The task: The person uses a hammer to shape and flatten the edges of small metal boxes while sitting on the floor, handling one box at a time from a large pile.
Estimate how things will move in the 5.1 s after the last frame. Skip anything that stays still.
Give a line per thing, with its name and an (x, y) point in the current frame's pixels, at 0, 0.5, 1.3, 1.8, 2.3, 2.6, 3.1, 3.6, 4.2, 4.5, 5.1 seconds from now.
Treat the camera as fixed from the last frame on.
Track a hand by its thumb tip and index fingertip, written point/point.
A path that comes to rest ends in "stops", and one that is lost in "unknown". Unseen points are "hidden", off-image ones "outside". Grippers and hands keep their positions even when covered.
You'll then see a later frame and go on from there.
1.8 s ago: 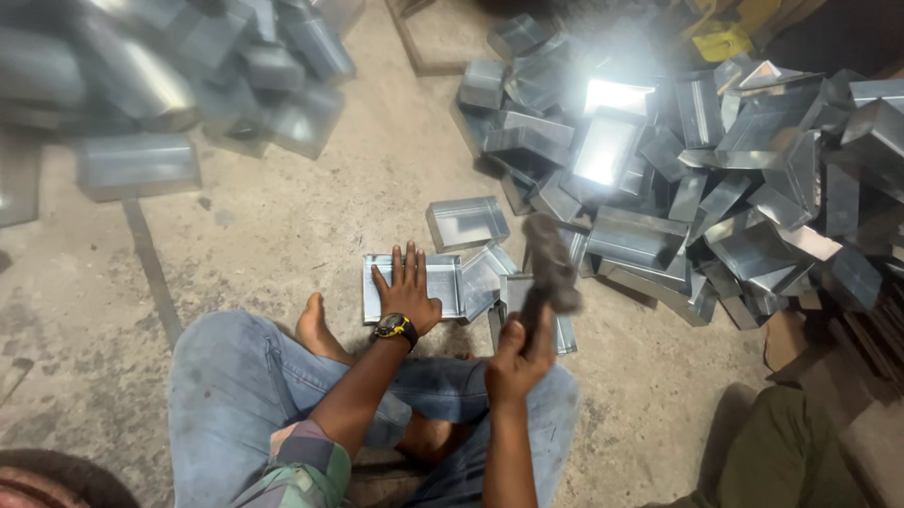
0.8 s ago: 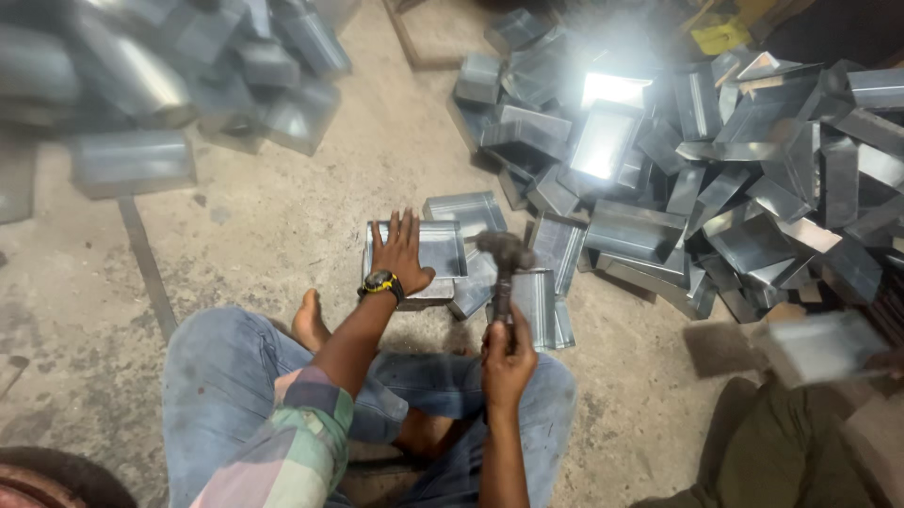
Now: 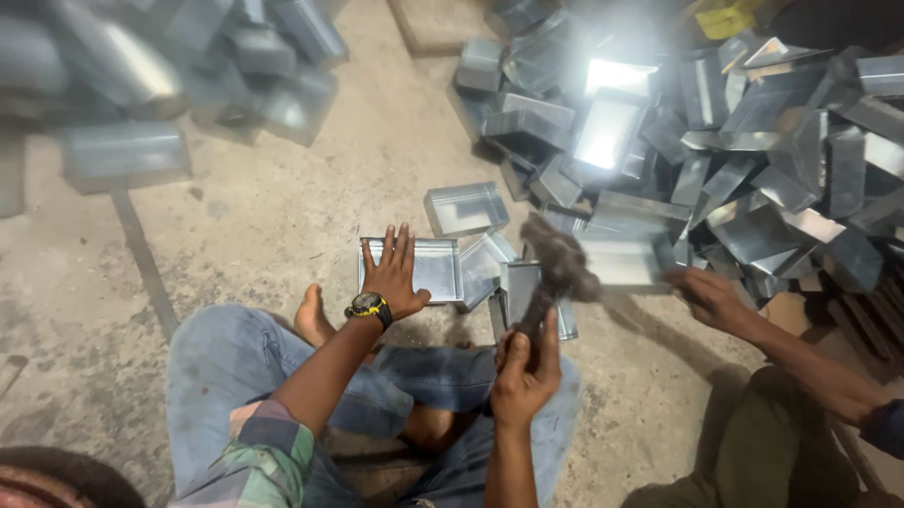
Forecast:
ball-peen hammer: (551, 282) (463, 273) (624, 305) (504, 260) (555, 272) (484, 270) (495, 284) (523, 285) (479, 269) (456, 253) (541, 259)
shallow sheet-metal box: (410, 271) (406, 273) (405, 265) (410, 265) (412, 263) (409, 265) (408, 266) (409, 267) (427, 259) (414, 254) (403, 268)
left hand: (424, 292)/(407, 232) (414, 279)/(410, 242) (414, 266)/(414, 246) (417, 257)/(417, 246) (414, 259)/(415, 247) (414, 264)/(414, 248) (417, 264)/(416, 251) (364, 262)/(344, 226) (391, 280)/(374, 255) (392, 278)/(375, 254) (400, 250)/(402, 239)
right hand: (516, 337)/(553, 310) (467, 310)/(478, 285) (571, 338)/(613, 315) (505, 313)/(521, 286) (521, 300)/(545, 274) (481, 319)/(499, 290) (485, 328)/(502, 300) (513, 325)/(528, 300) (456, 311)/(476, 281) (447, 309)/(464, 280) (520, 324)/(550, 284)

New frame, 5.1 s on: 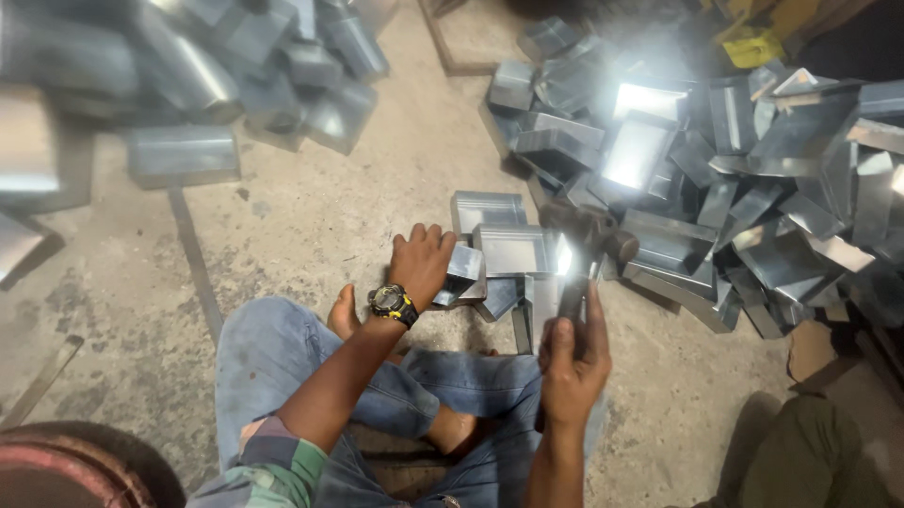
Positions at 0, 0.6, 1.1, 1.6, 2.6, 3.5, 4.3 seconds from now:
ball-peen hammer: (581, 264) (563, 293) (805, 363) (550, 277) (526, 286) (549, 295) (501, 283)
left hand: (442, 254)/(445, 244) (407, 263)/(410, 238) (437, 279)/(438, 263) (434, 266)/(436, 259) (442, 277)/(433, 256) (394, 278)/(371, 243) (413, 276)/(409, 256)
right hand: (559, 324)/(588, 288) (554, 335)/(573, 308) (708, 382)/(794, 384) (546, 310)/(565, 286) (509, 330)/(531, 302) (531, 337)/(556, 311) (491, 332)/(513, 303)

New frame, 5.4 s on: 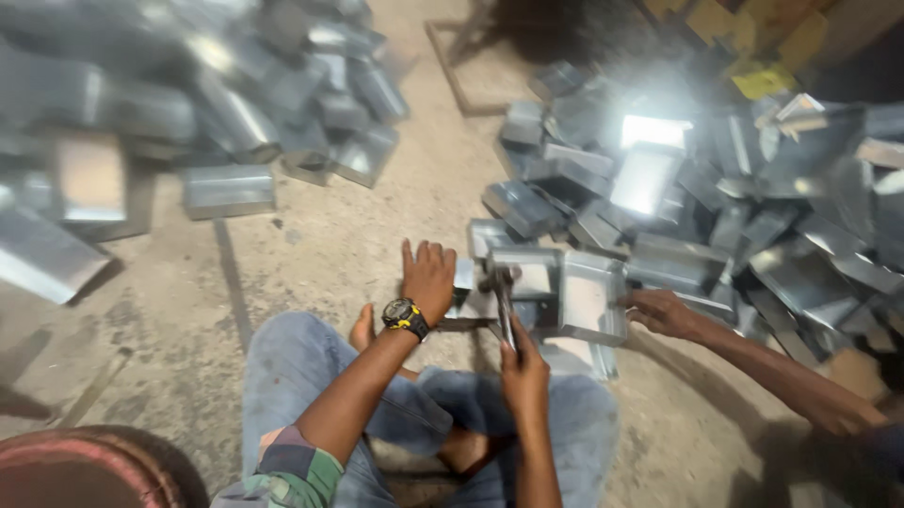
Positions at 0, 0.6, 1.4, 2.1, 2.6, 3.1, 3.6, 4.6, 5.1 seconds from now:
ball-peen hammer: (504, 301) (486, 337) (478, 341) (491, 343) (479, 346) (532, 308) (535, 282) (530, 268) (526, 280)
shallow sheet-metal box: (449, 285) (373, 248) hidden hidden hidden hidden hidden hidden hidden
shallow sheet-metal box: (592, 296) (592, 296) (592, 296) (712, 199) (587, 239) (467, 202) (439, 172) (436, 218) (440, 256)
left hand: (446, 272)/(447, 262) (333, 231)/(334, 257) (430, 257)/(418, 246) (515, 273)/(516, 268) (507, 293)/(487, 288) (463, 271)/(442, 232) (464, 271)/(445, 229) (458, 301)/(450, 268) (459, 305)/(451, 273)
right hand: (506, 347)/(516, 319) (487, 363)/(494, 342) (482, 370)/(489, 348) (489, 368)/(495, 342) (477, 361)/(484, 339) (521, 348)/(538, 324) (521, 316)/(537, 293) (513, 305)/(529, 284) (512, 314)/(530, 293)

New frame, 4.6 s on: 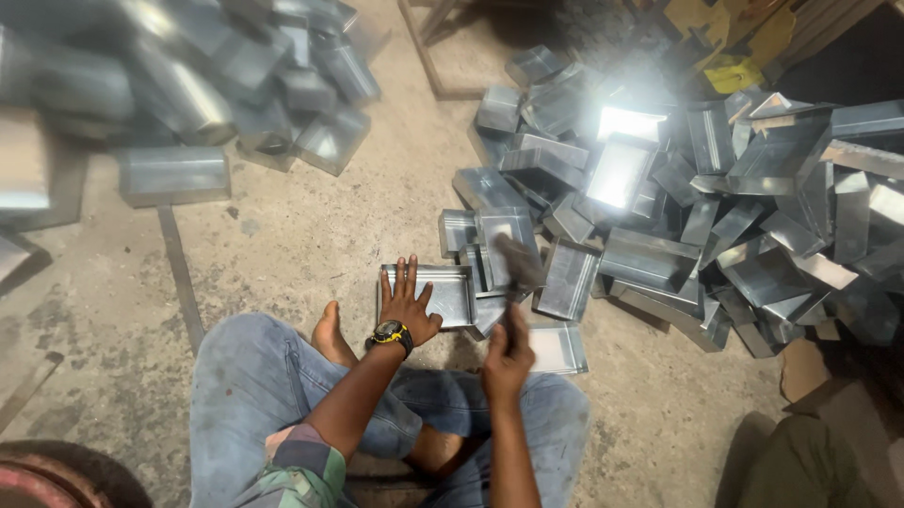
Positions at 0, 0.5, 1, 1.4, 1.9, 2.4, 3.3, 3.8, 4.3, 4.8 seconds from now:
ball-peen hammer: (514, 286) (510, 299) (507, 307) (507, 308) (537, 303) (530, 287) (499, 304) (739, 390) (540, 277) (543, 296)
shallow sheet-metal box: (427, 296) (430, 306) (437, 305) (416, 273) (428, 261) (426, 284) (425, 292) (420, 286) stops
left hand: (436, 317)/(428, 281) (438, 322)/(429, 286) (411, 273)/(402, 264) (436, 293)/(418, 240) (451, 278)/(435, 252) (451, 309)/(439, 273) (421, 260)/(424, 254) (429, 295)/(421, 270) (431, 297)/(422, 270) (426, 292)/(420, 270)
right hand: (496, 326)/(514, 304) (495, 336)/(514, 312) (497, 337)/(508, 327) (496, 337)/(508, 326) (513, 338)/(529, 314) (510, 332)/(522, 314) (495, 339)/(500, 326) (620, 362)/(627, 333) (531, 331)/(534, 313) (529, 347)/(530, 323)

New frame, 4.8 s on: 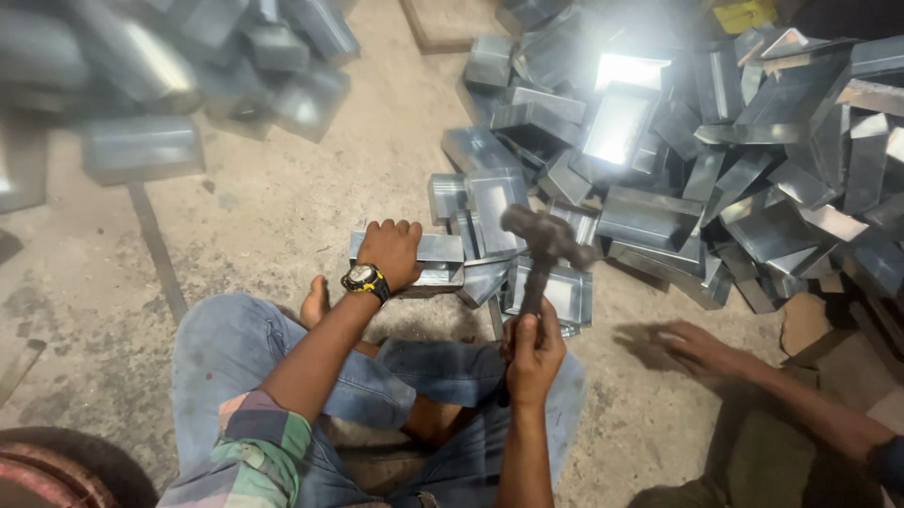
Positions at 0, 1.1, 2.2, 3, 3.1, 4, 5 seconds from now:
ball-peen hammer: (540, 265) (493, 254) (405, 268) (496, 274) (510, 291) (483, 266) (495, 280)
shallow sheet-metal box: (408, 260) (431, 256) (434, 255) (404, 257) (406, 256) (406, 263) (409, 264)
left hand: (417, 263)/(411, 240) (376, 267)/(366, 236) (385, 270)/(376, 252) (376, 247)/(381, 212) (371, 248)/(348, 216) (405, 256)/(409, 244) (391, 257)/(395, 228)
right hand: (525, 319)/(526, 294) (477, 295)/(488, 275) (421, 309)/(430, 277) (498, 328)/(512, 295) (511, 338)/(525, 305) (482, 311)/(495, 281) (487, 329)/(504, 300)

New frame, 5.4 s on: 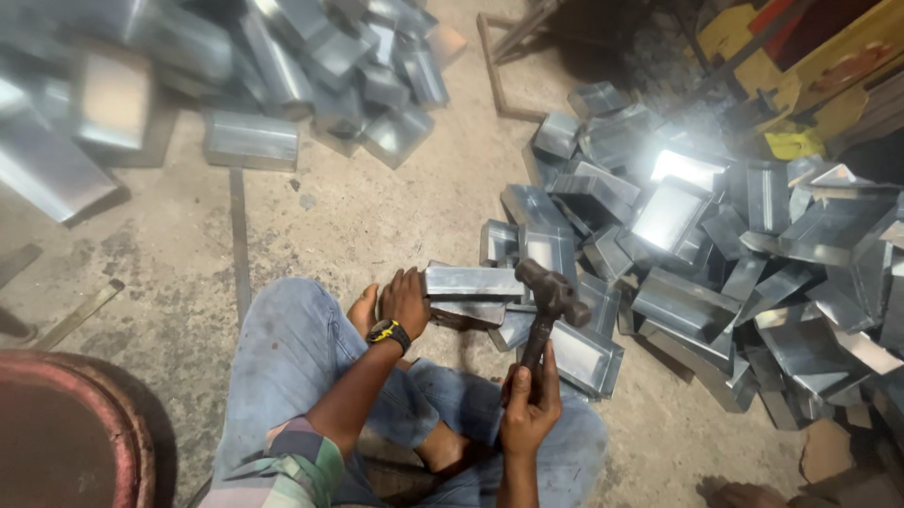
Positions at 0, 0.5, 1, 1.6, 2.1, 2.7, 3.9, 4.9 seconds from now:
ball-peen hammer: (545, 316) (562, 311) (594, 291) (547, 304) (537, 266) (485, 285) (544, 336) (585, 349)
left hand: (426, 296)/(416, 267) (425, 279)/(427, 249) (484, 273)/(500, 261) (480, 268)/(488, 261) (441, 294)/(444, 267) (443, 294)/(443, 269) (420, 293)/(417, 305) (501, 287)/(505, 264)
right hand: (522, 370)/(549, 344) (532, 368)/(563, 342) (564, 351)/(591, 318) (541, 353)/(556, 321) (524, 335)/(546, 302) (489, 335)/(500, 307) (526, 379)/(547, 356) (558, 381)/(580, 368)

